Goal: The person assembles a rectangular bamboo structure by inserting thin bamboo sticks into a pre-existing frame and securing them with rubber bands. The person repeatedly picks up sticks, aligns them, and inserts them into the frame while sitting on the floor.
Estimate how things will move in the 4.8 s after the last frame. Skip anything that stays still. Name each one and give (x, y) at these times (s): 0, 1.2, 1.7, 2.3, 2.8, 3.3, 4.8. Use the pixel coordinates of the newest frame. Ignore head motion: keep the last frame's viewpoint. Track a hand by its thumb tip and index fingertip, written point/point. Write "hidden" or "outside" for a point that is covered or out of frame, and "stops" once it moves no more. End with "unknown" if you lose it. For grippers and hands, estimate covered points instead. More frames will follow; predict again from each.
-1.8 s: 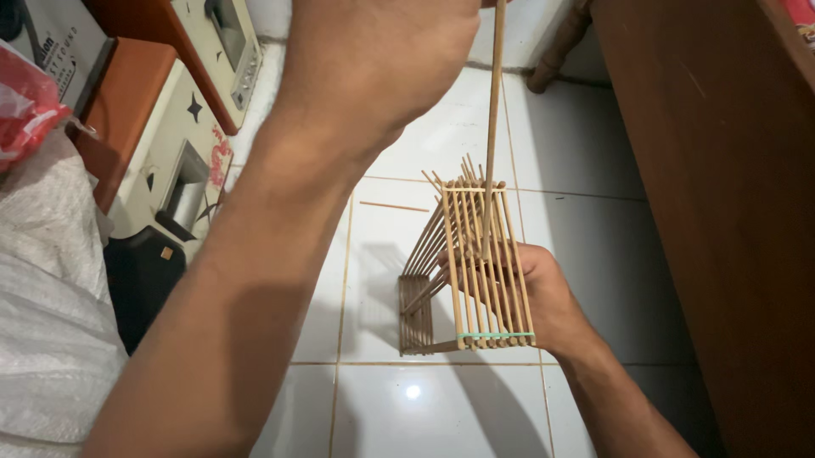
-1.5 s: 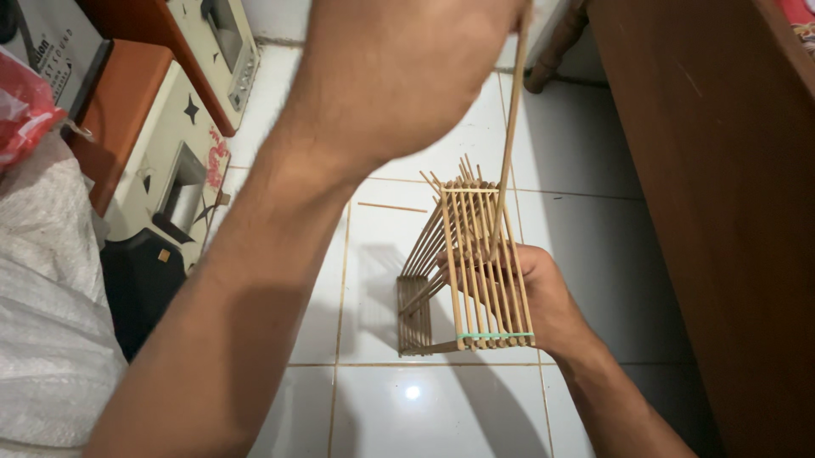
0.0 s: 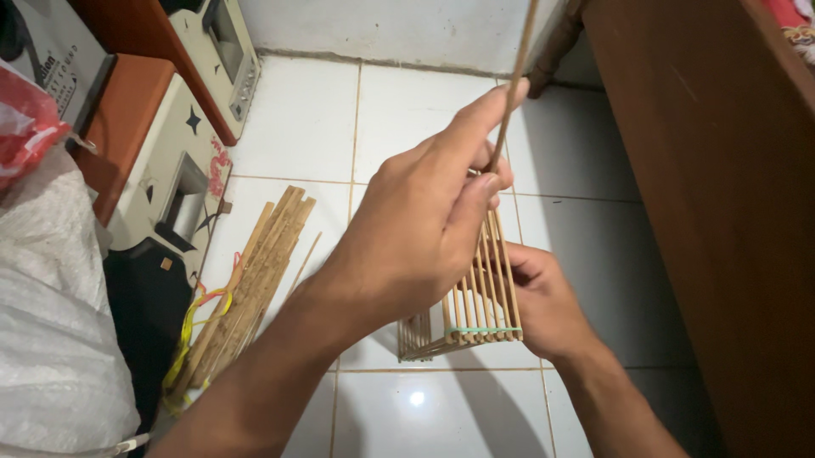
long thin bamboo stick: (503, 134) (543, 126) (551, 128) (582, 133) (559, 136) (570, 143) (485, 248)
left hand: (491, 178)/(511, 79) (423, 238)/(427, 181) (465, 282)/(476, 257) (458, 278)/(469, 264) (460, 278)/(468, 261) (459, 284)/(464, 269) (435, 311)/(429, 298)
right hand: (481, 273)/(469, 269) (485, 254)/(485, 238) (480, 254)/(483, 242) (474, 261)/(476, 248) (513, 237)/(517, 177) (489, 244)/(486, 228) (506, 228)/(507, 181)

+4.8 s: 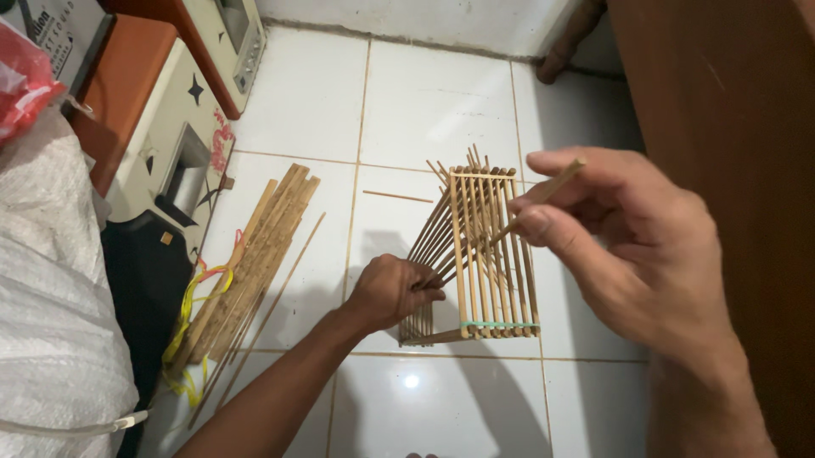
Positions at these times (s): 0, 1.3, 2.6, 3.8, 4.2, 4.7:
long thin bamboo stick: (502, 234) (460, 257) (455, 267) stops
left hand: (443, 298)/(437, 285) (413, 306)/(417, 288) (409, 316)/(413, 292) (408, 309)/(410, 293) stops
right hand: (533, 212)/(538, 161) (502, 232)/(503, 212) (493, 247)/(500, 235) stops

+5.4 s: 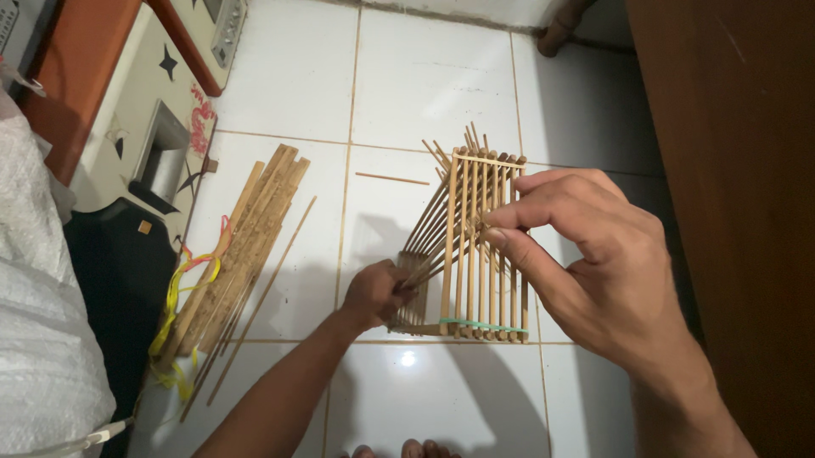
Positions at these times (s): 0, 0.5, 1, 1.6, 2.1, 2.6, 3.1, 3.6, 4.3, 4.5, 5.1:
rectangular bamboo frame: (461, 253) (463, 250) (461, 251) (469, 248) (484, 249) (473, 255) (472, 249) (387, 237) (340, 241) (336, 241) (324, 247)
long thin bamboo stick: (446, 258) (447, 258) (446, 260) (451, 258) (460, 251) (455, 258) (457, 257) (415, 258) (360, 258) (358, 256) (350, 259)
left hand: (412, 295)/(411, 284) (407, 299)/(412, 276) (407, 299)/(410, 278) (410, 309)/(387, 285) (411, 307)/(391, 272) (411, 282)/(404, 274) (414, 292)/(407, 283) (411, 294)/(406, 289) (417, 297)/(412, 289) (419, 298)/(414, 290) (422, 299)/(420, 291)
right hand: (492, 238)/(497, 223) (495, 238)/(501, 222) (491, 238)/(499, 224) (499, 230)/(506, 211) (519, 224)/(523, 211) (495, 231)/(504, 213) (473, 264)/(465, 273) (415, 307)/(419, 306) (417, 304)/(421, 303) stops

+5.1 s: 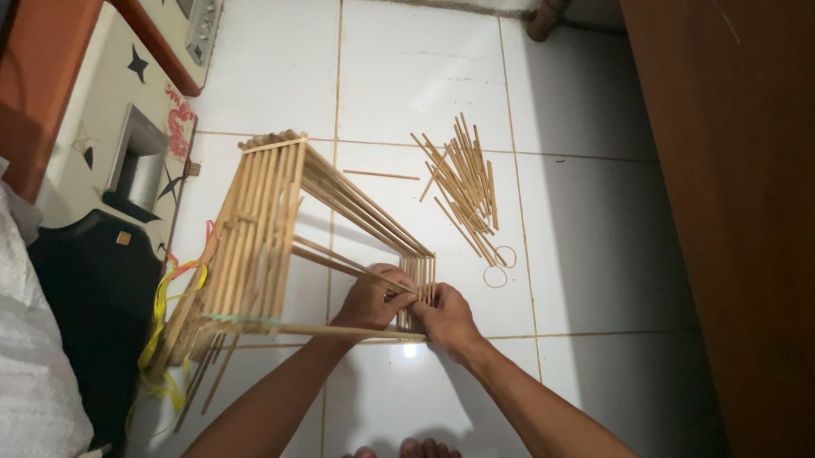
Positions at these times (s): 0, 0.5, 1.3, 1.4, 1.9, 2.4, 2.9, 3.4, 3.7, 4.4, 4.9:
rectangular bamboo frame: (309, 248) (305, 299) (327, 361) (324, 364) (336, 369) (349, 358) (357, 288) (374, 200) (415, 187) (486, 239) (527, 285)
long thin bamboo stick: (337, 260) (333, 289) hidden hidden hidden hidden hidden hidden hidden (469, 244) (520, 285)
left hand: (414, 298)/(411, 289) (415, 293)/(410, 288) (418, 296)/(417, 296) (419, 303)/(418, 302) (419, 323)/(418, 319) (411, 312)/(410, 304) (413, 313)/(412, 302) (414, 306)/(413, 290) (414, 299)/(414, 286) (408, 308)/(415, 291) (406, 315)/(392, 282)
right hand: (414, 303)/(419, 298) (416, 299)/(420, 296) (421, 295)/(430, 292) (421, 295)/(429, 291) (420, 294)/(423, 276) (413, 293)/(413, 280) (424, 296)/(416, 298) (415, 289)/(408, 293) (423, 287)/(412, 296) (420, 303)/(416, 304) (418, 307)/(416, 297)

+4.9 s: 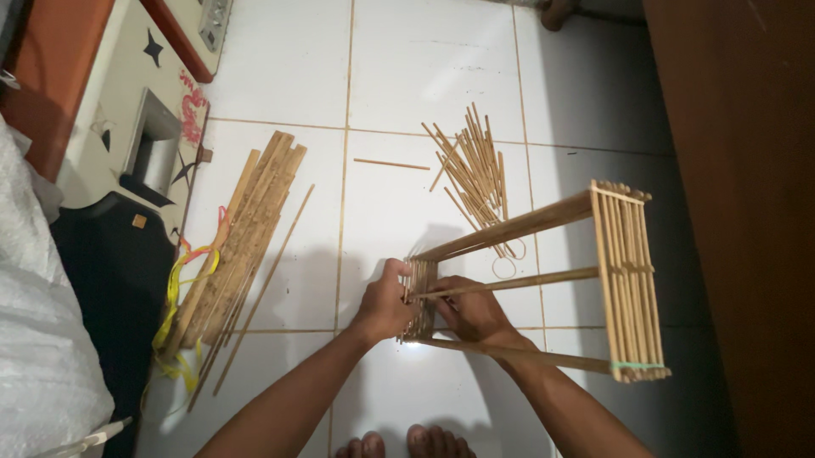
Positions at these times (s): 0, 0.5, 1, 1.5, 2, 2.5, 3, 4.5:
rectangular bamboo frame: (541, 280) (550, 289) (546, 289) (550, 282) (549, 283) (543, 270) (540, 266) (544, 249)
long thin bamboo stick: (535, 280) (544, 288) (540, 288) (547, 280) (547, 282) (537, 270) (532, 266) (537, 249)
left hand: (418, 307)/(404, 274) (422, 312)/(416, 304) stops

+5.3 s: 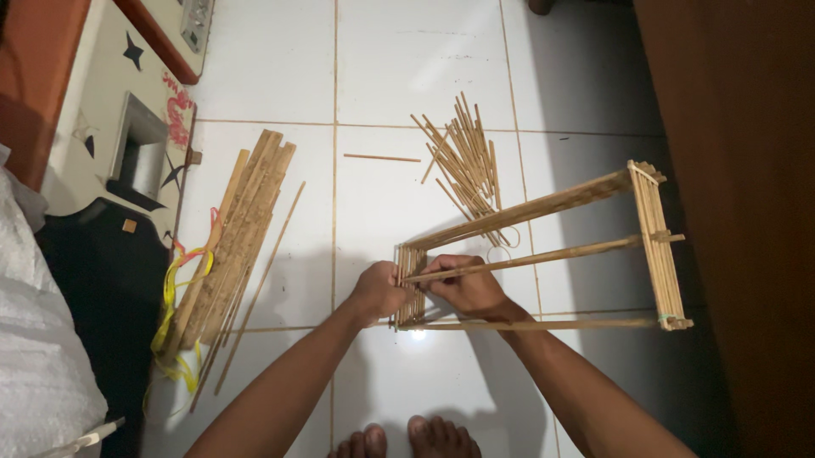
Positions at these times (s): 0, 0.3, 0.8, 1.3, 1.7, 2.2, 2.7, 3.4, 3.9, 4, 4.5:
rectangular bamboo frame: (548, 256) (549, 260) (538, 240) (539, 245) (534, 239) (543, 239) (535, 226) (513, 212) (506, 263) (510, 267) (481, 226)
long thin bamboo stick: (545, 256) (547, 259) (533, 240) (533, 246) (525, 240) (535, 240) (526, 226) (500, 215) (486, 261) (491, 260) (458, 236)
left hand: (416, 297)/(415, 291) (414, 295)/(412, 288) (415, 297)/(407, 287) (417, 300)/(407, 287) (415, 301)/(410, 288) (411, 299)/(410, 292) (411, 300)/(414, 292) (409, 300)/(412, 294) (417, 297)/(407, 281) (418, 295)/(397, 278) (411, 280)/(404, 275)
right hand: (424, 285)/(424, 284) (424, 288)/(424, 287) (418, 286)/(416, 283) (419, 288)/(419, 287) (420, 285)/(421, 278) (420, 287)/(421, 284) (416, 286)/(418, 279) (411, 276)/(408, 273) (411, 287)/(403, 278) (412, 282)/(407, 278) (416, 277)/(414, 272)

